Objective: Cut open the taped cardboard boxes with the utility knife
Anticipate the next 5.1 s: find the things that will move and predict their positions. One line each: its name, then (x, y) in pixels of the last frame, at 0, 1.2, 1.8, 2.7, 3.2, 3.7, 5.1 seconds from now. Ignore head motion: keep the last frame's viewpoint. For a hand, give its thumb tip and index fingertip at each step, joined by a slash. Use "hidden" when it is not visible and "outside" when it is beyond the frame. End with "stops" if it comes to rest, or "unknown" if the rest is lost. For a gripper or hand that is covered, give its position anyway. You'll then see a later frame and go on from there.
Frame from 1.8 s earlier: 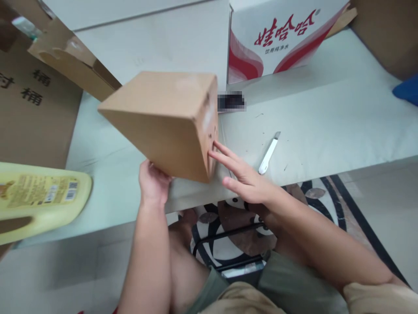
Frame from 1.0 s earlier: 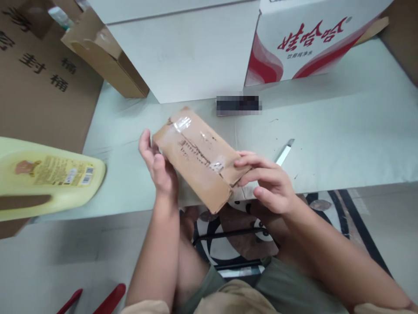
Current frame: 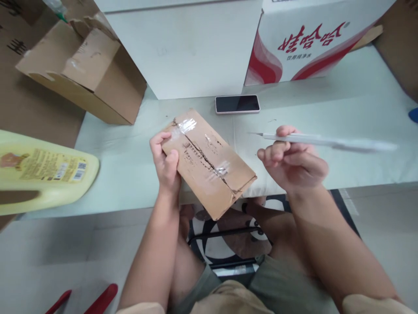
small taped cardboard box: (208, 163) (216, 166) (234, 180) (238, 179) (219, 150) (202, 124) (202, 137)
white utility knife: (320, 140) (322, 223) (261, 163) (291, 178) (267, 140) (263, 134) (263, 134)
left hand: (177, 150)/(169, 138) (189, 150)/(184, 137) (210, 164)/(207, 142) (208, 163)/(204, 142) unknown
right hand: (283, 148)/(275, 138) (262, 199)/(269, 215) (246, 170)/(237, 152) (277, 173)/(258, 164) (250, 153)/(259, 141) (256, 152)/(248, 143) (243, 162)/(246, 162)

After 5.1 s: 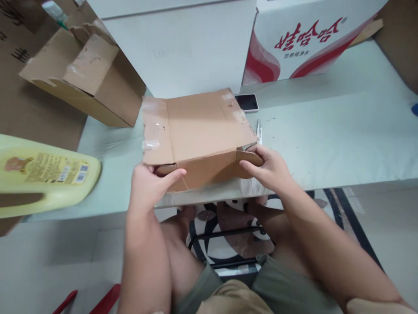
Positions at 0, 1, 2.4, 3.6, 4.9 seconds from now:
small taped cardboard box: (198, 138) (189, 146) (375, 40) stops
cardboard box with torn corrugated patch: (88, 80) (88, 80) (88, 80) (56, 97) (204, 160)
right hand: (241, 162)/(244, 162) (255, 147)/(253, 141) unknown

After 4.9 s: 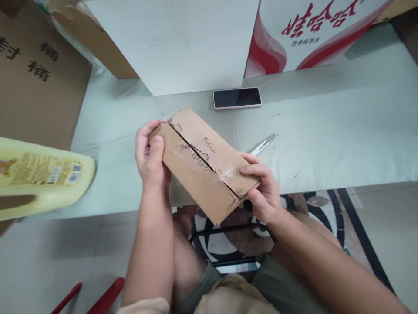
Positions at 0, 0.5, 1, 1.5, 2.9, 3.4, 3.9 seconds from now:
white utility knife: (261, 147) (261, 147) (261, 147) (261, 147) (262, 146) (322, 182) (284, 198)
cardboard box with torn corrugated patch: (201, 164) (208, 168) (185, 167) (188, 117) hidden (191, 141) (203, 143)
left hand: (162, 137)/(156, 125) (170, 139)/(178, 133) unknown
right hand: (247, 194)/(238, 174) (246, 195)/(238, 172) (251, 171)/(236, 158) (232, 205)/(223, 161) (252, 164)/(254, 161) (299, 203)/(324, 210) (266, 199)/(260, 187)

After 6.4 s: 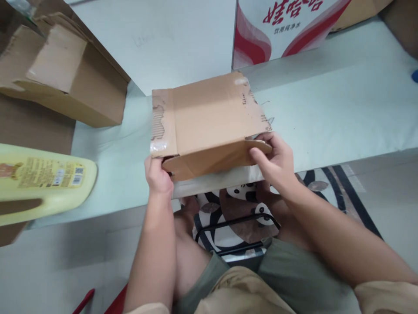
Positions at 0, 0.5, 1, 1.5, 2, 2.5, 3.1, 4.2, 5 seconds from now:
cardboard box with torn corrugated patch: (209, 124) (210, 139) (204, 156) (195, 130) outside (360, 5) stops
narrow taped cardboard box: (69, 74) (69, 74) (69, 74) (69, 74) (69, 74) (69, 74) (69, 74) (192, 171) (211, 149)
left hand: (155, 149)/(168, 150) (163, 135)/(171, 143) (145, 142)/(161, 140) (116, 137)/(144, 130) (169, 140)/(173, 142) (179, 137)/(175, 150) (146, 151)/(139, 174) (48, 172)/(67, 159) (169, 137)/(155, 127)
right hand: (251, 147)/(252, 147) (264, 139)/(254, 130) (265, 137)/(257, 139) (250, 152)/(250, 159) (402, 164)/(417, 165) outside (251, 101)/(248, 98) (204, 180)/(188, 196) (262, 157)/(254, 151)

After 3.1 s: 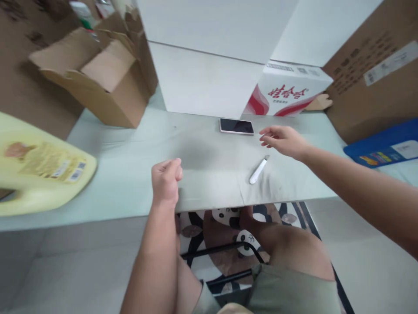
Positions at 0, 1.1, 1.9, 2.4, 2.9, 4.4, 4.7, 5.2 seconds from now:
narrow taped cardboard box: (98, 83) (202, 186) (219, 169) (214, 164) (205, 177) (186, 179) (180, 136) (213, 162)
left hand: (181, 160)/(167, 179) (94, 161)/(108, 152) (212, 153)/(198, 142) (206, 159)/(201, 146) (205, 192)/(196, 179) (204, 172)/(192, 156) (211, 182)/(220, 171) (219, 179)/(219, 181)
right hand: (261, 140)/(259, 137) (247, 190)/(235, 201) (276, 181)/(270, 176) (275, 183)/(267, 176) (284, 189)/(271, 174) (263, 175)/(239, 182) (279, 220)/(264, 181) (277, 204)/(268, 192)

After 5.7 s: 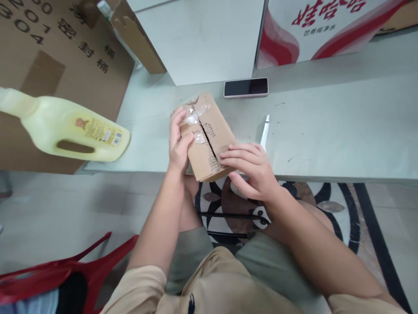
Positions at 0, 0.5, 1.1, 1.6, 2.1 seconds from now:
white utility knife: (265, 133) (265, 133) (279, 103) (264, 136) (239, 151)
narrow taped cardboard box: (206, 137) (209, 139) (226, 144) (239, 151) (235, 140)
left hand: (193, 131)/(187, 112) (192, 133)/(194, 124) (206, 144)/(212, 132) (221, 152)/(227, 134) (221, 155)/(227, 137)
right hand: (228, 172)/(219, 166) (268, 142)/(261, 134) (283, 127)/(273, 116) (274, 141)/(264, 136) (235, 160)/(226, 151)

